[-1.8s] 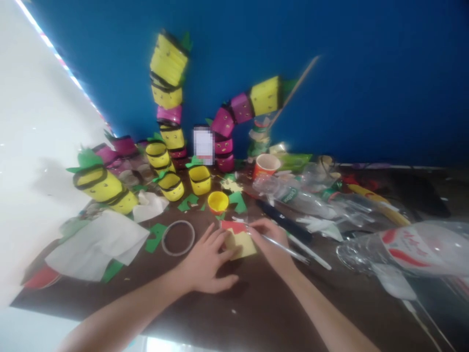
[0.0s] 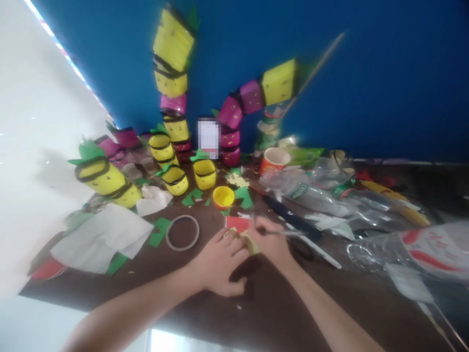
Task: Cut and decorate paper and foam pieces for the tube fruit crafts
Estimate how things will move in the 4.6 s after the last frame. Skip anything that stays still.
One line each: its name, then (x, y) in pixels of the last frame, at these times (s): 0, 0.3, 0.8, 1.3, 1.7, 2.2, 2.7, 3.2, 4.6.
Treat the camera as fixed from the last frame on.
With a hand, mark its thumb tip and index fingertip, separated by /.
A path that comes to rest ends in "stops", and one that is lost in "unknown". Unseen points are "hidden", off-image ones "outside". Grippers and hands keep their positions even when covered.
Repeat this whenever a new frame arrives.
pale yellow paper sheet: (251, 243) (251, 243) (251, 243) (251, 244) (247, 241) (239, 240) (239, 236) (233, 231) (227, 233)
silver pen: (281, 233) (280, 232) (277, 231) (278, 232) (292, 248) (266, 253) stops
black-handled scissors: (295, 243) (295, 243) (295, 243) (295, 243) (294, 242) (294, 239) (294, 237) (290, 228) (261, 245)
left hand: (245, 281)/(246, 256) (245, 280)/(246, 256) (245, 280)/(247, 255) (244, 280)/(248, 255) (242, 271)/(243, 254) (229, 238)/(228, 226) (222, 235)/(231, 239) (226, 233)/(232, 226) (224, 234)/(221, 214)
right hand: (251, 223)/(259, 235) (251, 223)/(260, 237) (249, 223)/(258, 237) (250, 222)/(259, 236) (265, 221)/(259, 220) (290, 221)/(274, 211) (304, 249)/(309, 250) (300, 245)/(303, 250) (257, 249)/(258, 256)

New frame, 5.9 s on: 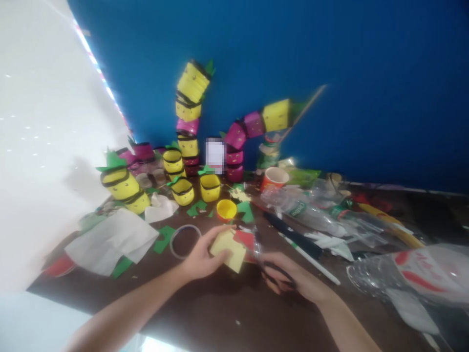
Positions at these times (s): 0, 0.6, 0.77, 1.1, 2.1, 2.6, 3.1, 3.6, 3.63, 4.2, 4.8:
pale yellow paper sheet: (229, 250) (231, 254) (230, 253) (230, 253) (230, 253) (229, 254) (227, 256) (227, 255) (227, 256) (225, 258) (230, 240)
black-handled scissors: (262, 264) (263, 266) (262, 265) (261, 265) (261, 265) (260, 265) (258, 266) (257, 266) (257, 266) (255, 271) (256, 265)
left hand: (228, 250)/(231, 227) (230, 255)/(235, 230) (230, 254)/(234, 230) (230, 253)/(234, 229) (230, 253)/(233, 229) (229, 253)/(233, 230) (229, 254)/(235, 233) (230, 263)/(236, 233) (230, 263)/(236, 233) (225, 269)/(236, 241) (228, 251)/(226, 227)
right hand: (263, 266)/(267, 275) (261, 267)/(264, 275) (262, 268)/(264, 274) (262, 266)/(260, 271) (265, 266)/(261, 270) (264, 266)/(263, 272) (263, 272)/(265, 276) (263, 272)/(264, 272) (263, 273)/(264, 272) (261, 280)/(266, 279) (260, 269)/(263, 275)

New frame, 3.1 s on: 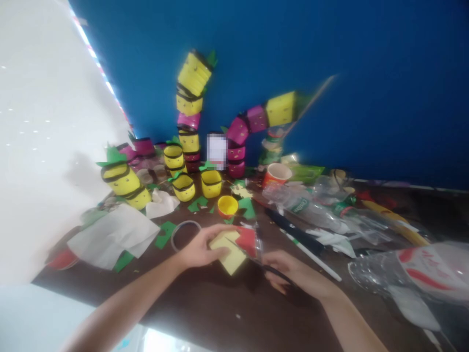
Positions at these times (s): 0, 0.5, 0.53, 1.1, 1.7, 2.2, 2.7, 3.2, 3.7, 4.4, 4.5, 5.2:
pale yellow paper sheet: (229, 251) (229, 251) (229, 251) (226, 254) (232, 236) (232, 237) (237, 236) (237, 238) (238, 239) (241, 232) (241, 233) (241, 241)
left hand: (230, 249)/(237, 229) (232, 258)/(237, 229) (231, 259)/(238, 229) (226, 264)/(237, 237) (229, 247)/(227, 223) (230, 247)/(230, 224) (225, 237)/(229, 228) (223, 236)/(230, 229) (223, 239)/(233, 230) (229, 239)/(223, 219) (229, 237)/(222, 222) (224, 232)/(219, 241)
right hand: (264, 268)/(266, 272) (264, 268)/(265, 268) (264, 269)/(265, 268) (262, 275)/(267, 275) (261, 265)/(265, 271) (261, 266)/(266, 272) (262, 268)/(268, 273) (260, 270)/(263, 274) (259, 273)/(265, 278) (261, 265)/(260, 264) (263, 265)/(258, 263) (260, 268)/(257, 268)

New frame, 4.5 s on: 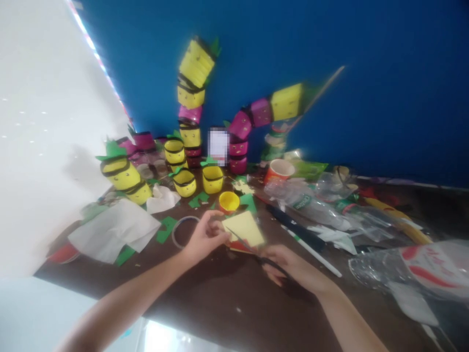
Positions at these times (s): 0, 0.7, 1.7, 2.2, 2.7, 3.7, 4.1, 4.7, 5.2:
pale yellow paper sheet: (243, 229) (243, 237) (243, 244) (247, 232) (248, 235) (248, 236) (245, 242) (232, 215) (229, 214)
left hand: (231, 233)/(224, 217) (226, 228)/(221, 236) (228, 230)/(225, 239) (232, 236)/(226, 240) (231, 231)/(227, 242) (231, 233)/(229, 240) (229, 232)/(232, 227) (225, 225)/(221, 229) (225, 224)/(221, 227)
right hand: (265, 261)/(259, 259) (261, 263)/(259, 264) (260, 268)/(261, 269) (260, 260)/(261, 262) (261, 259)/(254, 260) (260, 258)/(251, 257) (258, 262)/(256, 268) (259, 259)/(260, 266) (260, 259)/(264, 267)

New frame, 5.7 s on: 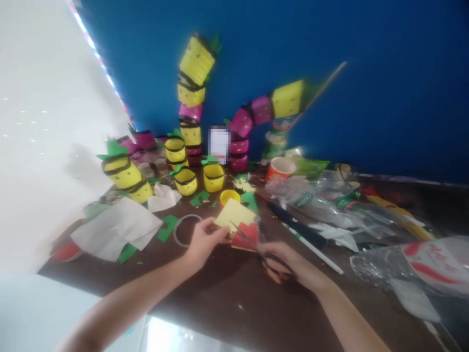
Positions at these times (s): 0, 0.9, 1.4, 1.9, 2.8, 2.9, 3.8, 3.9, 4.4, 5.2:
pale yellow paper sheet: (234, 216) (224, 209) (237, 221) (242, 226) (242, 226) (242, 225) (236, 222) stops
left hand: (230, 226)/(226, 225) (224, 220)/(221, 218) (233, 231)/(231, 231) (238, 236)/(232, 238) (238, 235)/(231, 239) (237, 235)/(231, 239) (236, 235)/(234, 231) stops

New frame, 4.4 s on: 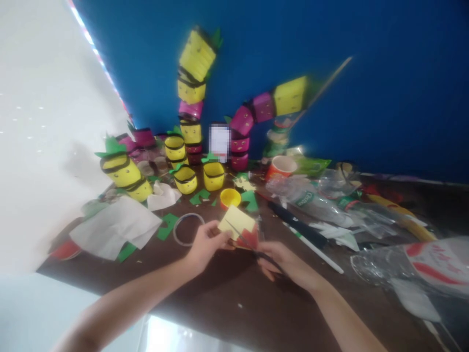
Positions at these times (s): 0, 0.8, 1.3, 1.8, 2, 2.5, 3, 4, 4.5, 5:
pale yellow paper sheet: (235, 223) (235, 221) (229, 222) (225, 224) (223, 221) (227, 233) (241, 260) (242, 271) (245, 254) (204, 207)
black-handled scissors: (255, 250) (256, 250) (256, 250) (259, 251) (261, 245) (270, 227) (280, 223) stops
left hand: (233, 231)/(231, 232) (235, 233)/(233, 231) (237, 237)/(237, 234) (238, 237)/(236, 229) (238, 234)/(235, 230) (236, 235)/(236, 236) (239, 252)/(246, 247) (240, 260)/(253, 256) (234, 250)/(245, 248) (209, 215)/(200, 196)
right hand: (255, 257)/(256, 264) (255, 256)/(257, 264) (255, 255)/(259, 263) (257, 255)/(260, 264) (259, 251)/(259, 255) (277, 237)/(278, 230) (283, 229)/(282, 230) (256, 260)/(251, 261) (260, 245)/(261, 247) (256, 238)/(250, 241)

